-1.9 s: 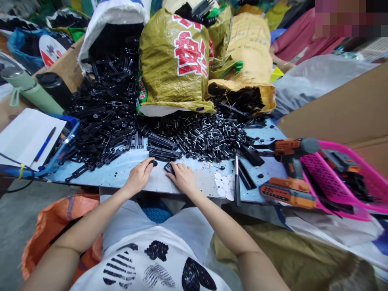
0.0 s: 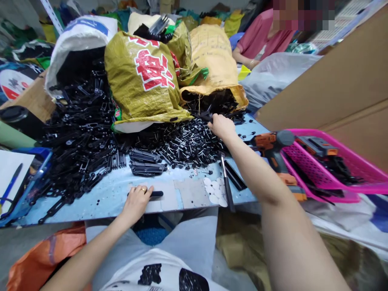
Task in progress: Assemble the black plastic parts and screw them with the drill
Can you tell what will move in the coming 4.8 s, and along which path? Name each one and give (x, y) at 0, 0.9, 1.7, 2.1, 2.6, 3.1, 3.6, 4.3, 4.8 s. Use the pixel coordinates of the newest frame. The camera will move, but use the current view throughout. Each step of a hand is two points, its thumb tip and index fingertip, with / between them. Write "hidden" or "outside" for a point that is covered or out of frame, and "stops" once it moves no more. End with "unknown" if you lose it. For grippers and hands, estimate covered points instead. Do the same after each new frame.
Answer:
black plastic forked lever: (206, 118) (168, 202) (172, 198) (176, 197) (176, 197) (176, 197) (172, 198) (171, 195) (171, 192)
left hand: (149, 195)/(154, 186) (162, 210)/(158, 191) (171, 187)/(171, 181) (176, 168)/(175, 168) (129, 191)/(129, 197) (131, 191)/(128, 192) (131, 191)/(129, 189) (164, 203)/(160, 190) (161, 210)/(159, 190)
right hand: (208, 122)/(212, 120) (168, 207)/(174, 202) (177, 193)/(180, 188) (186, 170)/(187, 168) (177, 176)/(176, 172) (164, 200)/(159, 194) (166, 204)/(163, 189) (169, 202)/(162, 190) (171, 200)/(169, 185)

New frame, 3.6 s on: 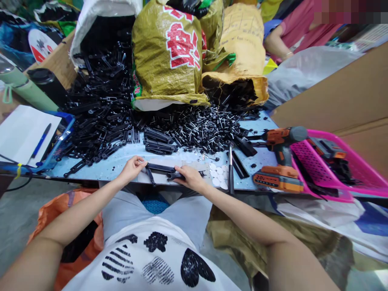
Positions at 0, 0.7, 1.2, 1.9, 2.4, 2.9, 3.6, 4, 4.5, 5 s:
black plastic forked lever: (181, 175) (180, 172) (180, 170) (180, 171) (187, 170) (187, 170) (182, 173) (181, 176) stops
left hand: (147, 161)/(144, 161) (174, 177)/(171, 166) (171, 181)/(171, 166) (154, 158)/(152, 155) unknown
right hand: (176, 178)/(174, 166) (178, 177)/(172, 167) (180, 176)/(179, 164) (178, 175)/(185, 169) (147, 171)/(141, 167) (152, 171)/(145, 165) (182, 177)/(187, 167) (181, 180)/(188, 172) stops

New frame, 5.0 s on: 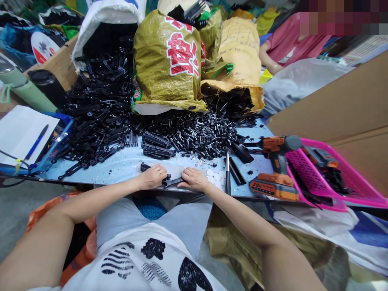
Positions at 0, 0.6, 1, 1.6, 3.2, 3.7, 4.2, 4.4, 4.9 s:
black plastic channel housing: (155, 172) (161, 166) (161, 171) (165, 260) (159, 161) stops
black plastic forked lever: (177, 181) (180, 176) (177, 179) (186, 260) hidden hidden hidden hidden hidden
black plastic channel housing: (236, 171) (236, 171) (236, 171) (236, 171) (188, 174) (178, 179) (168, 172) (174, 176) (172, 171)
left hand: (161, 177)/(164, 178) (148, 178)/(153, 172) (163, 174)/(160, 168) (147, 249)/(161, 238) unknown
right hand: (178, 185)/(184, 178) (181, 179)/(188, 174) (176, 182)/(185, 177) (190, 260)/(174, 238) (190, 180)/(198, 167) (179, 187)/(184, 174) (168, 169)/(167, 156) (169, 168)/(166, 154) (166, 165)/(163, 151)

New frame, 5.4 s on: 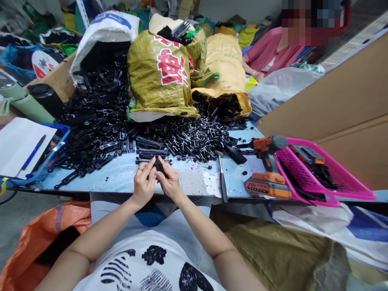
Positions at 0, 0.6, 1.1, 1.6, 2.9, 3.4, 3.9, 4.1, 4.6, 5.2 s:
black plastic channel housing: (161, 169) (160, 182) (159, 181) (159, 180) (150, 182) (151, 181) (161, 180) stops
black plastic link strip: (153, 167) hidden hidden hidden hidden hidden (155, 188) stops
black plastic forked lever: hidden hidden hidden (222, 121) (171, 191) (171, 189) (181, 186) stops
left hand: (154, 170)/(157, 158) (150, 186)/(152, 172) (153, 182)/(162, 177) (156, 183)/(162, 176) (167, 194)/(165, 179) (169, 196)/(166, 183) (182, 158)/(183, 159) (172, 162)/(172, 160) (143, 176)/(145, 175) (147, 182)/(150, 175)
right hand: (158, 173)/(159, 157) (206, 147)/(207, 141) (216, 119)/(217, 115) (221, 119)/(222, 120) (176, 193)/(179, 188) (177, 193)/(180, 187) (193, 160)/(191, 156) (189, 159)/(187, 158) (188, 164)/(188, 164) (180, 178)/(177, 178)

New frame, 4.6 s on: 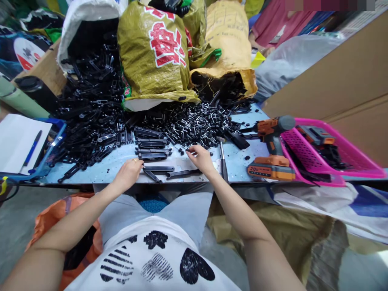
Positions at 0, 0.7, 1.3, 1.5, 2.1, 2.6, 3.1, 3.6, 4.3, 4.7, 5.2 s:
black plastic channel housing: (159, 169) (160, 169) (159, 170) (158, 170) (166, 238) (153, 169) (150, 164) (150, 153) (149, 157) stops
black plastic forked lever: (183, 174) (183, 174) (179, 174) (178, 173) (188, 240) hidden hidden hidden hidden hidden hidden
black plastic channel housing: hidden hidden hidden hidden hidden hidden hidden hidden (186, 101) (190, 137) (176, 169)
black plastic link strip: hidden hidden hidden hidden hidden hidden hidden hidden (114, 130) (113, 127) (152, 172)
left hand: (143, 166)/(145, 165) (147, 172)/(150, 165) (171, 178)/(169, 169) (171, 178)/(169, 168) (153, 216)/(160, 216) (167, 180)/(163, 161) (167, 169)/(160, 150) (164, 157)/(157, 141) (115, 124)/(111, 125) (113, 126)/(114, 121) (149, 173)/(155, 172)
right hand: (188, 152)/(188, 151) (180, 166)/(177, 166) (177, 178)/(172, 169) (178, 178)/(172, 169) (193, 243)/(182, 221) (159, 134)/(156, 133) (140, 131)/(143, 127) (136, 131)/(137, 130) (182, 103)/(185, 104) (197, 119)/(185, 125) (180, 173)/(172, 165)

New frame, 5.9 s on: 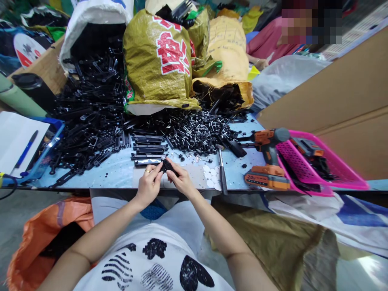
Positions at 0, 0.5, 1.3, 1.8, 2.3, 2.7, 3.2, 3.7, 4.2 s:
black plastic channel housing: (169, 169) (163, 178) (155, 177) (155, 177) (151, 176) (149, 178) (149, 179) (162, 176) (159, 175)
black plastic link strip: (159, 169) (153, 171) hidden hidden hidden hidden hidden (155, 187) (152, 184)
black plastic forked lever: hidden hidden hidden (232, 98) (172, 186) (170, 185) (170, 183) (180, 182) (180, 182)
left hand: (161, 173)/(164, 162) (153, 175)/(151, 163) (163, 182)/(165, 171) (161, 179)/(164, 171) (167, 181)/(168, 173) (167, 188)/(165, 173) (168, 189)/(164, 179) (184, 151)/(182, 154) (142, 172)/(144, 168)
right hand: (167, 172)/(165, 158) (167, 169)/(164, 157) (217, 105)/(213, 105) (231, 99)/(230, 101) (173, 191)/(177, 186) (172, 186)/(175, 183) (173, 187)/(177, 183) (186, 159)/(185, 156) (181, 166)/(177, 164)

